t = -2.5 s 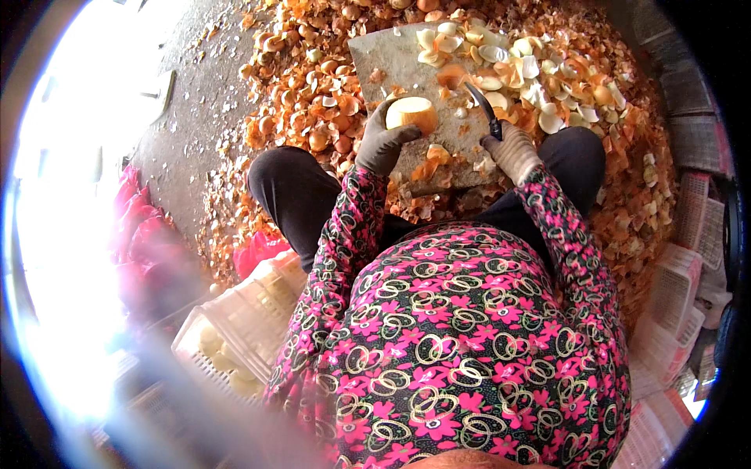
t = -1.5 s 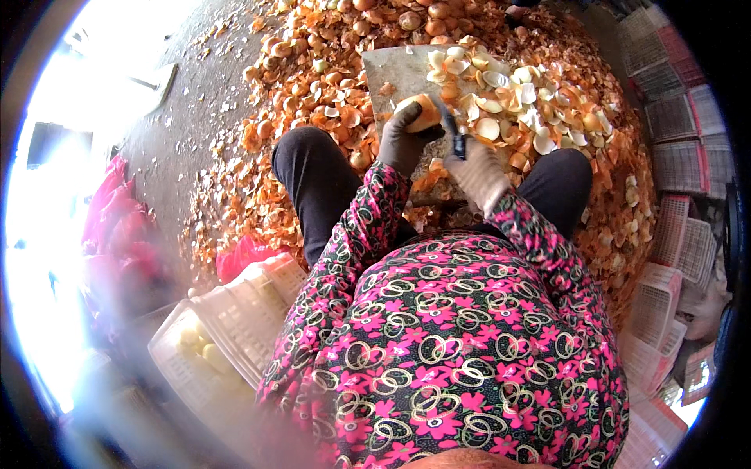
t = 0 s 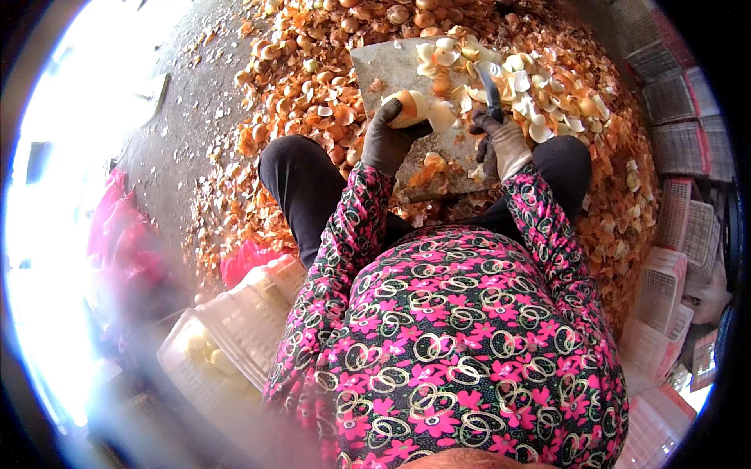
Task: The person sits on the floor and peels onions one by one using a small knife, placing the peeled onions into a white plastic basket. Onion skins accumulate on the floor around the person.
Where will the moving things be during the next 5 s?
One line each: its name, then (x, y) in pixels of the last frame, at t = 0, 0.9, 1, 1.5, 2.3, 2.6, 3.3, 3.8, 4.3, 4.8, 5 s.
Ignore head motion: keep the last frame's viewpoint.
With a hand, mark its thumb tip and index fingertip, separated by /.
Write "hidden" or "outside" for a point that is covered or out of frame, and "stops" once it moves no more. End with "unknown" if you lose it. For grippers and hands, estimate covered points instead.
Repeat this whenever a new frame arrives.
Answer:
small curved knife with black handle: (490, 94) (506, 105) (517, 94) (470, 99) (522, 99) (477, 104) (474, 108) (518, 101) (472, 101) (454, 111) (461, 102)
onion: (407, 109) (429, 118) (432, 120) (433, 128) (437, 125) (446, 127) (443, 131) (441, 122) (445, 137) (444, 146) (441, 151)
left hand: (393, 102)/(411, 93) (413, 107)/(430, 106) (418, 109)/(434, 108) (413, 110)/(435, 113) (421, 110)/(439, 113) (433, 112)/(451, 117) (449, 122)/(444, 121) (428, 114)/(447, 114) (433, 123)/(457, 128) (433, 129)/(452, 146) (422, 125)/(456, 140)
right hand: (476, 116)/(476, 118) (500, 132)/(513, 130) (505, 116)/(517, 120) (463, 136)/(465, 134) (511, 131)/(517, 131) (454, 134)/(472, 126) (462, 141)/(467, 138) (502, 125)/(523, 123) (463, 144)/(466, 136) (449, 146)/(458, 135) (461, 135)/(469, 130)

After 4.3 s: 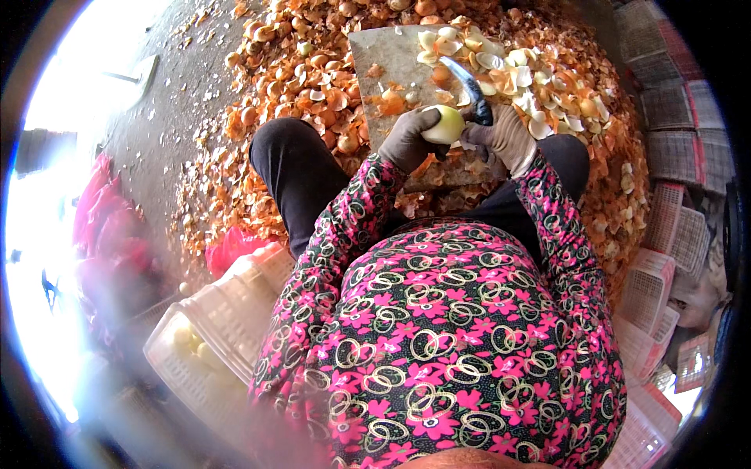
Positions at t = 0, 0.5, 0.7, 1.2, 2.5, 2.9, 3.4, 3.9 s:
small curved knife with black handle: (473, 90) (453, 99) (460, 91) (458, 104) (529, 126) (500, 107) (462, 115) (429, 128)
onion: (442, 124) (441, 134) (438, 139) (242, 158) hidden hidden hidden hidden
onion: hidden hidden hidden hidden hidden (345, 135) (409, 142) (412, 133)
left hand: (431, 109)/(454, 116) (432, 115)/(449, 134) (420, 111)/(453, 128) (206, 168)/(225, 146) (367, 215)/(365, 211) (362, 121)/(350, 121) (420, 164)/(394, 124) (425, 154)/(401, 120)
right hand: (462, 133)/(464, 125) (447, 134)/(455, 123) (459, 123)/(466, 119) (448, 121)/(453, 128) (516, 147)/(513, 139) (490, 122)/(490, 124) (447, 137)/(453, 141) (425, 153)/(440, 148)

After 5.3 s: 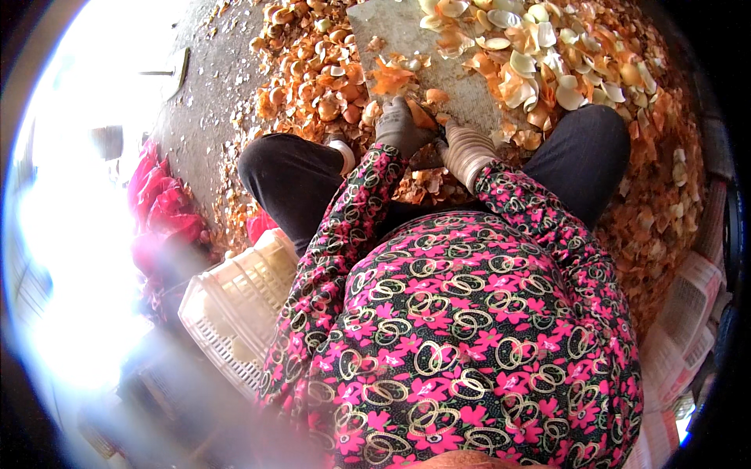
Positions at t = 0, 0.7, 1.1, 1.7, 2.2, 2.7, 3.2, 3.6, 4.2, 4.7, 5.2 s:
small curved knife with black handle: (434, 121) (436, 113) (462, 82) (448, 105) (440, 107) (440, 117) (435, 112) (478, 79) (489, 67) (486, 69) (480, 92)
onion: (420, 116) (413, 107) (439, 96) (426, 115) (429, 115) (430, 114) (424, 109) (449, 87) (453, 91) (430, 85) (430, 84)
left hand: (437, 136)/(403, 104) (431, 118)/(412, 98) (453, 115)/(437, 76) (440, 136)/(416, 95) (440, 136)/(420, 107) (444, 134)/(420, 106) (439, 123)/(422, 104) (462, 107)/(447, 66) (473, 122)/(453, 63) (433, 98)/(434, 65) (433, 93)/(437, 62)
right hand: (443, 143)/(451, 121) (456, 142)/(459, 129) (467, 94)/(460, 98) (444, 129)/(456, 121) (441, 129)/(448, 120) (452, 146)/(456, 135) (450, 142)/(456, 136) (467, 95)/(462, 90) (472, 103)/(472, 99) (478, 99)/(488, 87) (472, 128)/(485, 131)

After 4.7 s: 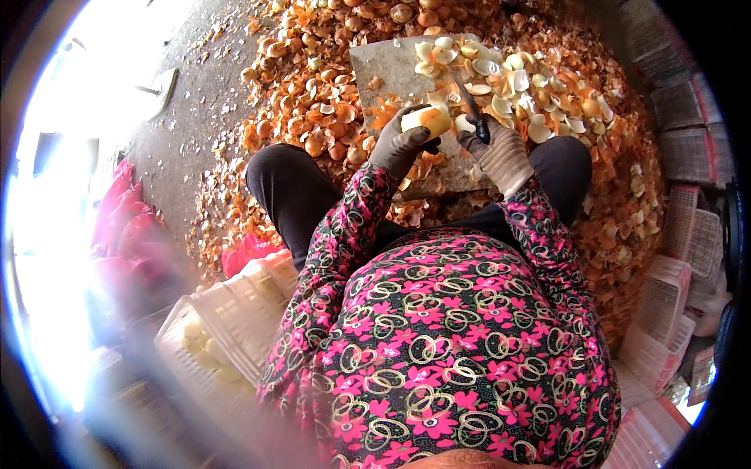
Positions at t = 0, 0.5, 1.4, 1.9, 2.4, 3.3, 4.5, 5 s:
small curved knife with black handle: (473, 109) (469, 129) (450, 126) (450, 128) (482, 102) (504, 93) (505, 92) (478, 101)
onion: (426, 123) (426, 122) (407, 108) (408, 108) (432, 119) (436, 116) (440, 126) (450, 129)
left hand: (430, 134)/(429, 106) (430, 129)/(432, 104) (402, 106)/(411, 90) (413, 108)/(407, 93) (428, 119)/(441, 102) (427, 114)/(443, 102) (420, 109)/(448, 111) (419, 102)/(453, 120)
right hand: (466, 136)/(474, 125) (462, 159)/(472, 163) (445, 160)/(461, 158) (446, 160)/(461, 154) (474, 117)/(469, 129) (492, 118)/(493, 114) (502, 121)/(492, 115) (476, 120)/(472, 120)

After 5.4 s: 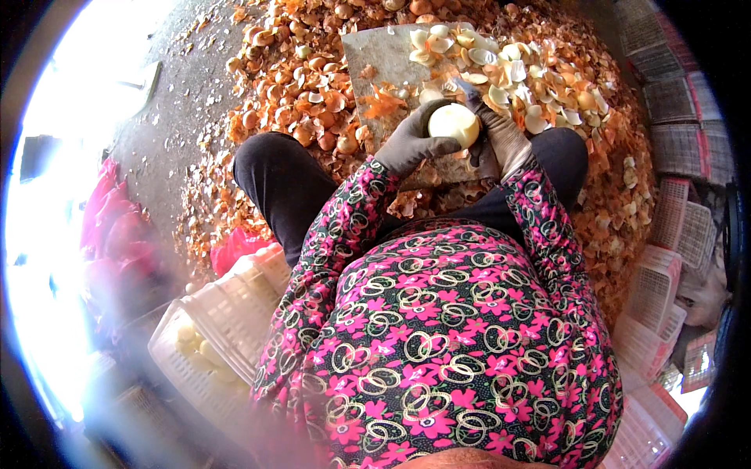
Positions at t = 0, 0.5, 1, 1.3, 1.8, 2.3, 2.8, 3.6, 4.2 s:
small curved knife with black handle: (471, 96) (462, 95) (462, 95) (475, 90) (517, 82) (460, 97) (472, 90) (464, 133) (489, 103)
onion: (453, 127) (437, 128) (434, 130) (434, 124) (432, 116) (439, 130) (430, 115) (424, 110) (440, 114)
left hand: (457, 143)/(455, 104) (438, 119)/(447, 112) (417, 111)/(444, 117) (412, 104)/(443, 112) (417, 105)/(437, 109) (436, 117)/(443, 120) (428, 115)/(435, 103) (434, 113)/(424, 105) (424, 109)/(442, 101)
right hand: (473, 93)/(459, 107) (446, 135)/(452, 128) (463, 124)/(461, 132) (468, 118)/(464, 123) (492, 100)/(498, 104) (453, 134)/(456, 135) (463, 123)/(465, 121) (463, 158)/(475, 157) (474, 126)/(471, 122)

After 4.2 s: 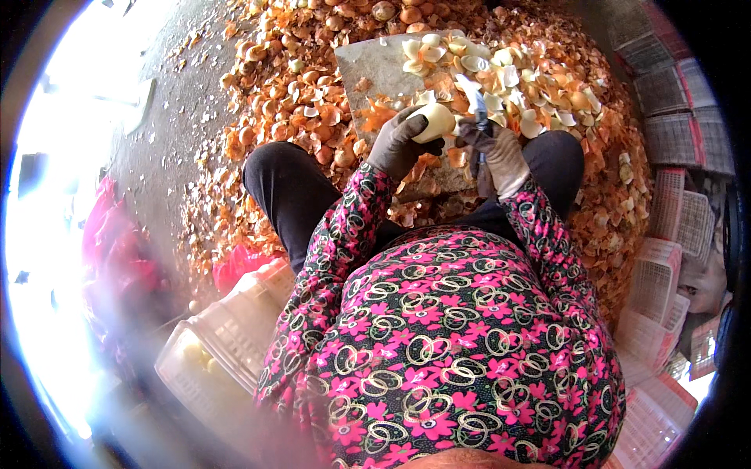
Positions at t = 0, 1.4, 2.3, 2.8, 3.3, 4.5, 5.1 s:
small curved knife with black handle: (479, 108) (440, 109) (467, 97) (445, 126) (438, 125) (431, 116) (422, 96)
onion: (432, 122) (430, 142) (429, 123) (429, 123) (420, 126) (242, 175) hidden
left hand: (416, 118)/(433, 109) (418, 122)/(435, 127) (413, 110)/(430, 110) (409, 113)/(433, 112) (404, 120)/(419, 117) (247, 176)/(257, 157) (252, 141)/(237, 147)
right hand: (465, 131)/(462, 127) (437, 146)/(447, 130) (453, 128)/(457, 126) (457, 148)/(469, 138) (452, 144)/(457, 135) (434, 134)/(431, 137) (418, 115)/(422, 120)

